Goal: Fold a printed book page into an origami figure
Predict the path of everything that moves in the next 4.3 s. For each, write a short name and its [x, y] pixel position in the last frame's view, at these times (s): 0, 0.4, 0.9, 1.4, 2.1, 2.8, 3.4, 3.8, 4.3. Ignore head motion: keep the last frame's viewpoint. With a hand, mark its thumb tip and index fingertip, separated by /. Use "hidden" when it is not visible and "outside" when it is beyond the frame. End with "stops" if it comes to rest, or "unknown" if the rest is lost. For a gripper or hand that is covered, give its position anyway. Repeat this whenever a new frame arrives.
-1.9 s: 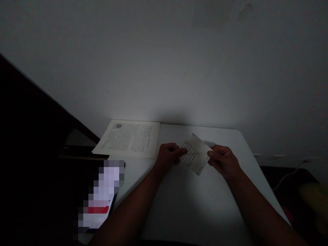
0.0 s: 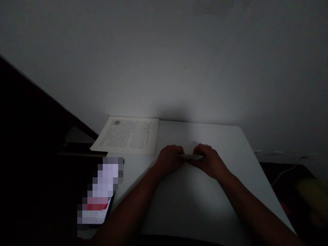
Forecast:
left hand: [186, 158]/[183, 158] [186, 159]/[182, 156] [184, 157]/[182, 157] [181, 156]/[181, 157] [177, 156]/[178, 156] [177, 154]/[177, 155] [175, 153]/[176, 152] stops
right hand: [190, 161]/[194, 156] [189, 161]/[192, 160] [189, 158]/[192, 162] [190, 159]/[191, 159] [189, 159]/[191, 159] [191, 157]/[194, 158] [191, 155]/[194, 157] [191, 154]/[192, 154] [188, 169]/[184, 168]

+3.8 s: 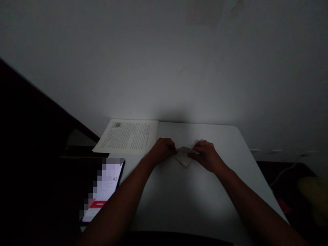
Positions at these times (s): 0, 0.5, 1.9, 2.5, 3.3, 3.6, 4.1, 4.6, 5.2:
left hand: [176, 152]/[175, 152] [176, 152]/[174, 151] [183, 163]/[182, 159] [184, 162]/[183, 151] [184, 161]/[182, 145] [185, 162]/[184, 145] stops
right hand: [189, 154]/[190, 154] [186, 168]/[182, 167] [188, 173]/[192, 155] [188, 170]/[186, 158] [187, 157]/[183, 144] [185, 150]/[181, 140] [186, 147]/[181, 138] [196, 151]/[189, 145] [201, 158]/[195, 150]

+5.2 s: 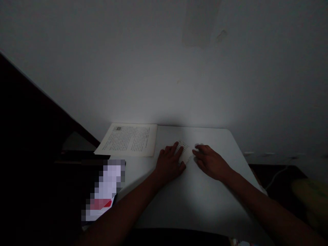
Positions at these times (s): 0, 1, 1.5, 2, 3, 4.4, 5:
left hand: [183, 163]/[183, 148] [183, 162]/[180, 154] [182, 162]/[180, 154] [184, 168]/[180, 152] [174, 156]/[175, 155] [175, 155]/[174, 155] [180, 156]/[177, 151]
right hand: [197, 159]/[192, 151] [177, 142]/[183, 143] [178, 137]/[183, 140] [189, 151]/[188, 149] [193, 156]/[190, 154] [189, 152]/[190, 154] [189, 150]/[190, 153]

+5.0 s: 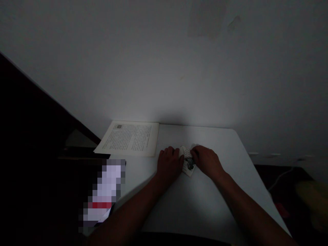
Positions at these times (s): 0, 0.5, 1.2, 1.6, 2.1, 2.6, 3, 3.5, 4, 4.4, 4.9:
right hand: [192, 151]/[193, 153] [192, 151]/[193, 153] [193, 154]/[192, 156] [193, 154]/[194, 158] [191, 153]/[194, 158] [191, 152]/[194, 156] [193, 151]/[194, 154] [196, 156]/[198, 160] stops

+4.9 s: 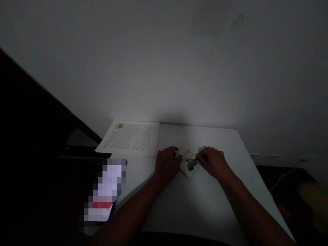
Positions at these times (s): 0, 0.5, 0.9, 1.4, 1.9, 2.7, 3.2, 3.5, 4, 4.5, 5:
left hand: [179, 156]/[178, 150] [177, 156]/[175, 153] [176, 155]/[176, 153] [176, 155]/[179, 152] [179, 156]/[186, 150] [179, 154]/[185, 150] [178, 155]/[186, 150] [184, 156]/[185, 151] [187, 158]/[185, 150] [188, 158]/[184, 148] [176, 156]/[176, 146]
right hand: [197, 155]/[200, 159] [197, 155]/[199, 159] [197, 154]/[200, 159] [196, 154]/[200, 158] [196, 154]/[201, 159] [184, 152]/[196, 149] [185, 157]/[195, 151] stops

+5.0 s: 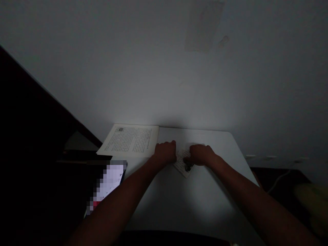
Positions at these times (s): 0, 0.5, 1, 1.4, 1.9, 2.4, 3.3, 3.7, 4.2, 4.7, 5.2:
folded printed book page: [184, 163] [184, 162] [185, 163] [186, 163] [186, 163] [186, 162] [187, 152] [188, 152] [187, 153] [186, 156] [186, 155]
left hand: [175, 158]/[174, 148] [167, 158]/[169, 153] [183, 156]/[178, 150] [183, 155]/[179, 149] [182, 155]/[180, 149] [183, 155]/[181, 148] [186, 150]/[185, 147] [187, 152]/[187, 151] stops
right hand: [183, 160]/[191, 153] [184, 160]/[191, 153] [184, 156]/[193, 155] [186, 158]/[190, 154] [186, 158]/[189, 153] [186, 158]/[189, 153] [188, 151]/[192, 144] [189, 151]/[192, 144] [189, 151]/[189, 150] [190, 152]/[189, 151] [191, 151]/[191, 153]

